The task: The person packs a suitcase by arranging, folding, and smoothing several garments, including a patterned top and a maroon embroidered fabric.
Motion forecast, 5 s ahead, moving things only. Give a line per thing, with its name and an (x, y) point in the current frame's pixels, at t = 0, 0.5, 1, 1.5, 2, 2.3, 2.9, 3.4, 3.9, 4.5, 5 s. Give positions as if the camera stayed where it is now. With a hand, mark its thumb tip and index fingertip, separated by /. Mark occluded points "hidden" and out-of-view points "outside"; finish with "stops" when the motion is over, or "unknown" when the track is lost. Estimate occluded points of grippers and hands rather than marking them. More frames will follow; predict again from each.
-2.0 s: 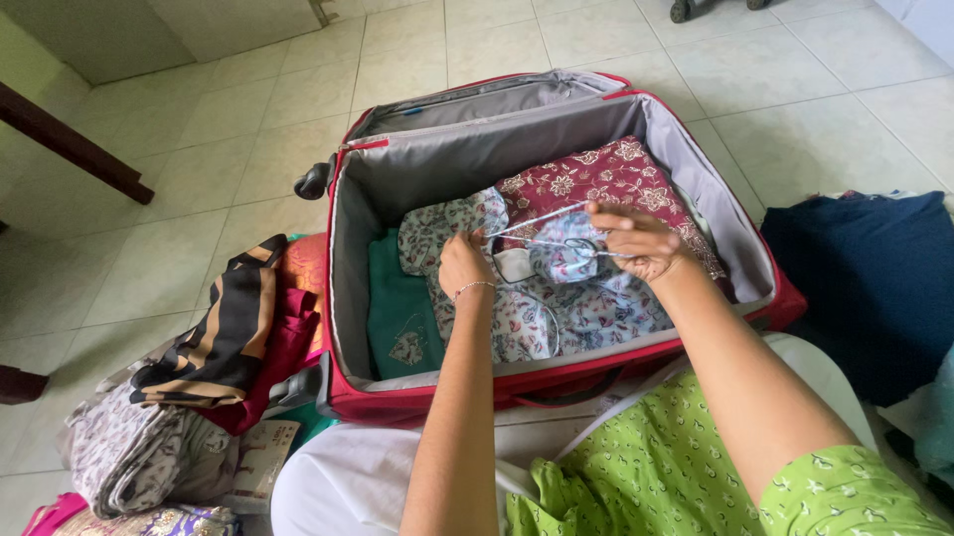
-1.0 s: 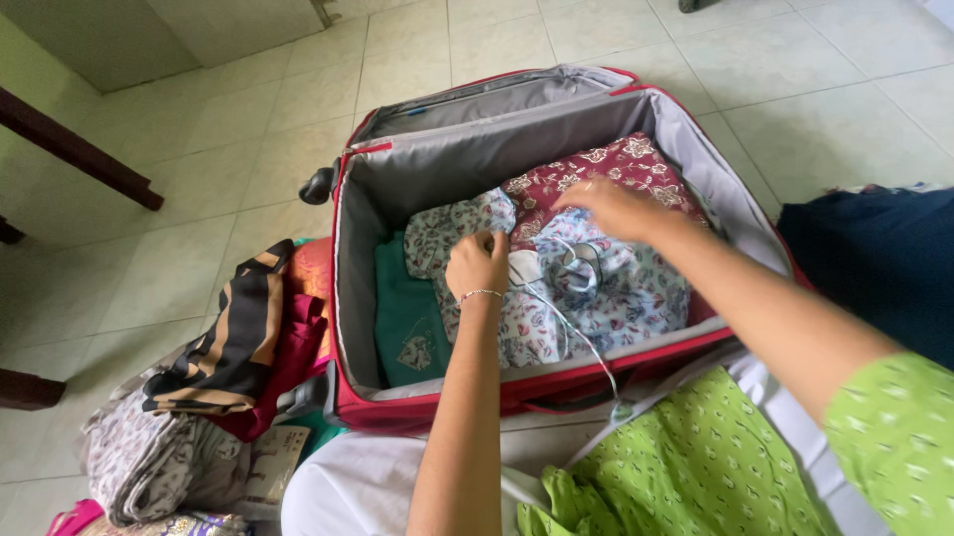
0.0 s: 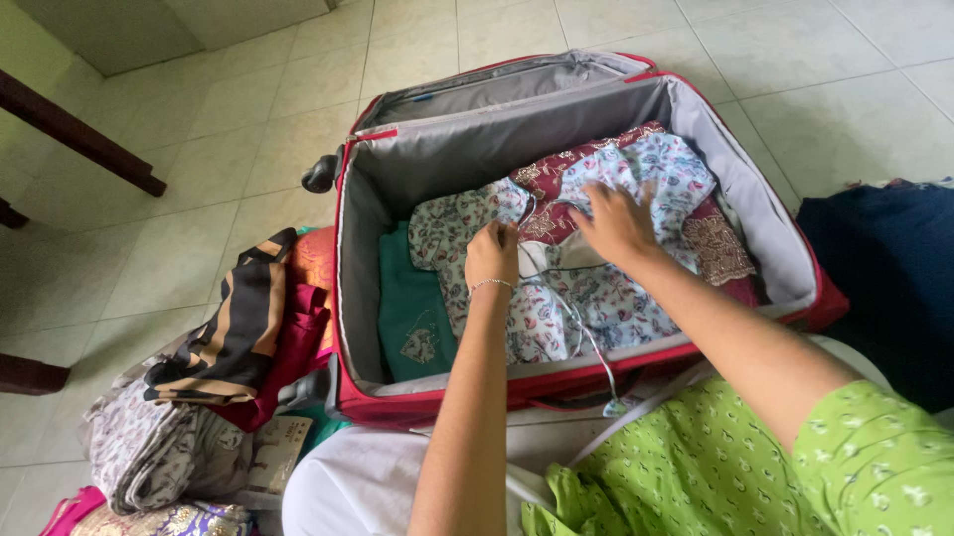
light blue floral blouse: (560, 283) (563, 281) (565, 276) (564, 278) (557, 273) (550, 253) (553, 257) (559, 255) (555, 263) stops
left hand: (512, 225)/(505, 236) (508, 231)/(513, 228) (466, 252)/(466, 252) (490, 220)/(486, 172) (492, 210)/(494, 191) (495, 196)/(463, 170) (497, 217)/(486, 220) (469, 211)/(470, 213) (491, 210)/(501, 228) (499, 212)/(499, 207) (520, 197)/(514, 197)
right hand: (569, 216)/(583, 193) (562, 215)/(552, 223) (658, 186)/(668, 174) (599, 182)/(568, 163) (567, 176)/(565, 174) (571, 171)/(574, 156) (604, 179)/(613, 155) (636, 140)/(633, 150) (602, 214)/(596, 224) (556, 218)/(560, 207) (557, 207)/(561, 206)

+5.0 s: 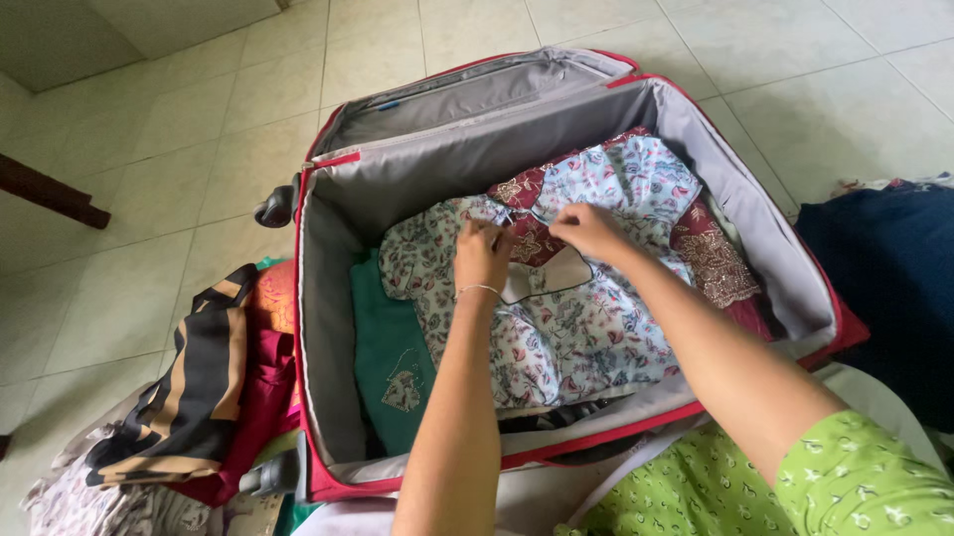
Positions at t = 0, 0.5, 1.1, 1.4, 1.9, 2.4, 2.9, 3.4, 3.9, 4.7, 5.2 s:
left hand: (511, 228)/(504, 228) (501, 202)/(513, 206) (506, 211)/(492, 210) (518, 215)/(513, 210) (516, 217)/(510, 208) (524, 225)/(519, 207) (515, 216)/(509, 207) (517, 212)/(512, 214) (510, 210)/(503, 209) (510, 210)/(502, 208) (504, 212)/(499, 217)
right hand: (551, 231)/(555, 229) (532, 192)/(527, 198) (527, 206)/(526, 199) (533, 216)/(525, 201) (525, 223)/(526, 206) (536, 207)/(536, 202) (522, 236)/(523, 221) (531, 226)/(533, 216) (525, 220)/(526, 211) (539, 213)/(536, 191) (526, 230)/(519, 218)

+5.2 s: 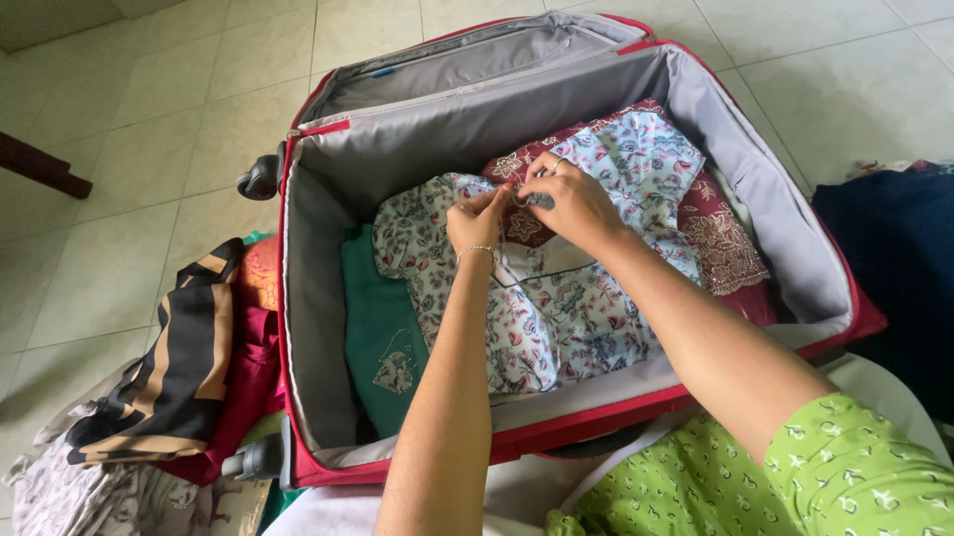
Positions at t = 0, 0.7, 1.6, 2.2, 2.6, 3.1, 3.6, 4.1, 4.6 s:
left hand: (506, 188)/(501, 194) (469, 193)/(472, 197) (490, 205)/(478, 213) (463, 188)/(475, 185) (462, 196)/(470, 204) (501, 203)/(489, 210) (489, 193)/(486, 203) (502, 229)/(457, 208) (486, 220)/(472, 232)
right hand: (530, 208)/(523, 195) (539, 180)/(540, 187) (552, 190)/(554, 186) (582, 155)/(580, 173) (582, 168)/(579, 177) stops

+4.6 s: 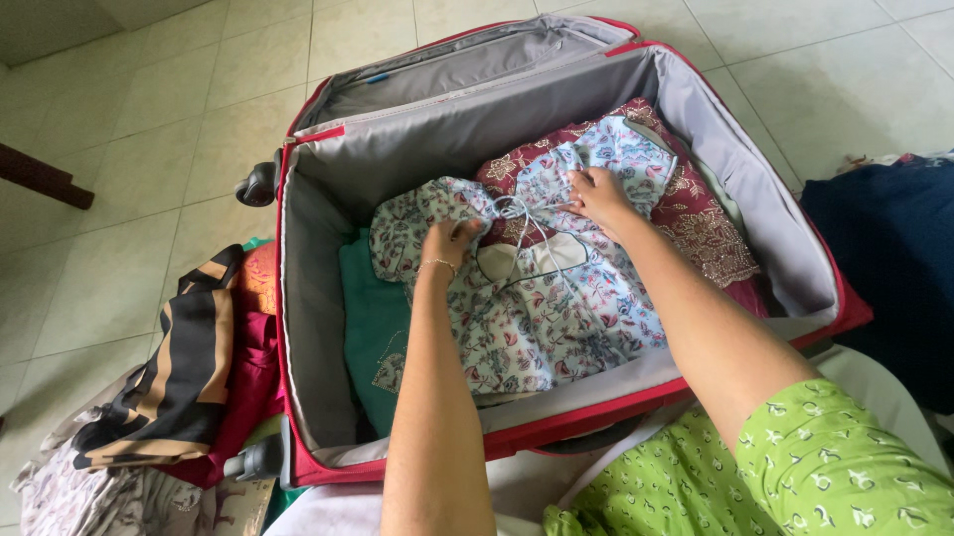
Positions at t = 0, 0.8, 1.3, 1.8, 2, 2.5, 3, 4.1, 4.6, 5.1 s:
light blue floral blouse: (535, 278) (534, 280) (540, 281) (540, 281) (539, 280) (537, 281) (537, 281) (544, 294) (547, 293) (538, 292)
left hand: (479, 223)/(466, 235) (440, 192)/(454, 207) (490, 206)/(494, 206) (489, 221)/(495, 218) (490, 219)/(498, 218) (482, 215)/(491, 217) (482, 215)/(491, 220) (495, 273)/(497, 265) (467, 286)/(457, 309) (452, 259)/(459, 273)
right hand: (570, 176)/(566, 183) (565, 156)/(578, 150) (522, 207)/(549, 220) (529, 199)/(546, 222) (524, 206)/(527, 195) (533, 192)/(525, 192) (549, 180)/(542, 194) (551, 266)/(559, 269) (603, 228)/(618, 234) (615, 236)/(659, 186)

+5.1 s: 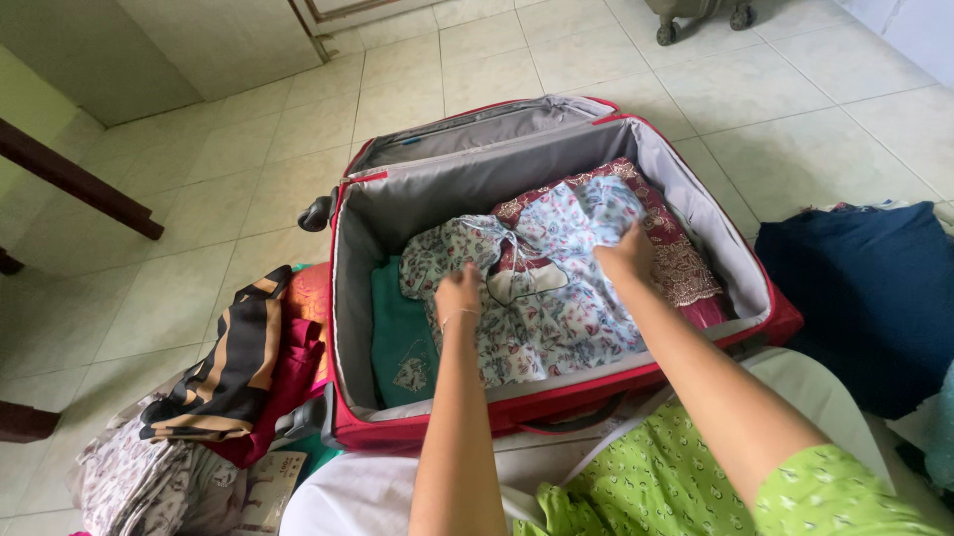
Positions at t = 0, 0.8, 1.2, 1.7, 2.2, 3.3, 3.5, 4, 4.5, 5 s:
light blue floral blouse: (537, 293) (514, 307) (503, 304) (511, 293) (490, 278) (540, 273) (528, 268) (501, 243) (502, 244) (545, 282)
left hand: (469, 263)/(473, 278) (479, 288)/(456, 289) (467, 294)/(427, 284) (476, 285)/(464, 286) (416, 230)/(408, 227) (492, 146)/(474, 151) (487, 188)/(485, 148) (404, 238)/(368, 224) (479, 169)/(461, 179) (563, 281)/(541, 260)
right hand: (599, 249)/(633, 212) (520, 313)/(523, 321) (498, 243)/(497, 239) (502, 220)/(505, 224) (518, 184)/(495, 175) (500, 115)/(482, 123) (521, 138)/(445, 89) (487, 149)/(475, 141) (586, 170)/(581, 161) (636, 237)/(631, 226)

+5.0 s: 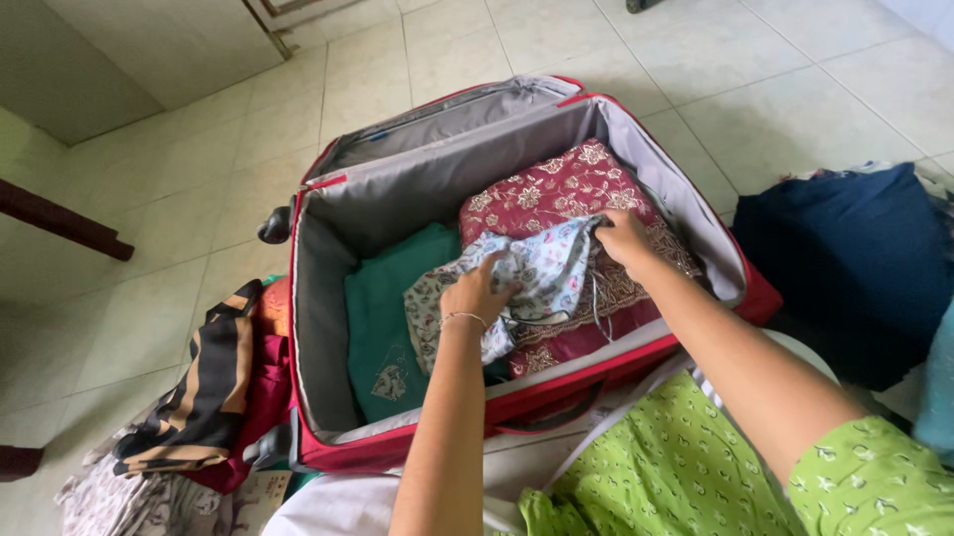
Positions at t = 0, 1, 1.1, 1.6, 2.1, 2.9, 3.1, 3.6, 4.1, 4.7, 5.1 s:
light blue floral blouse: (510, 283) (528, 278) (529, 278) (532, 274) (537, 271) (516, 301) (517, 300) (521, 297) (537, 269) (511, 262) (519, 251)
left hand: (524, 280)/(502, 261) (513, 228)/(501, 241) (514, 228)/(502, 241) (502, 231)/(485, 217) (559, 278)/(552, 242) (423, 257)/(448, 278) (476, 242)/(455, 273) (464, 231)/(518, 239) (565, 277)/(572, 279) (555, 275)/(559, 260) (529, 251)/(530, 271)
right hand: (599, 231)/(594, 220) (613, 225)/(603, 215) (613, 223)/(603, 214) (638, 203)/(639, 202) (593, 228)/(614, 214) (502, 260)/(500, 276) (514, 256)/(515, 266) (513, 273)/(527, 245) (564, 201)/(568, 199) (516, 215)/(512, 227) (566, 195)/(580, 202)

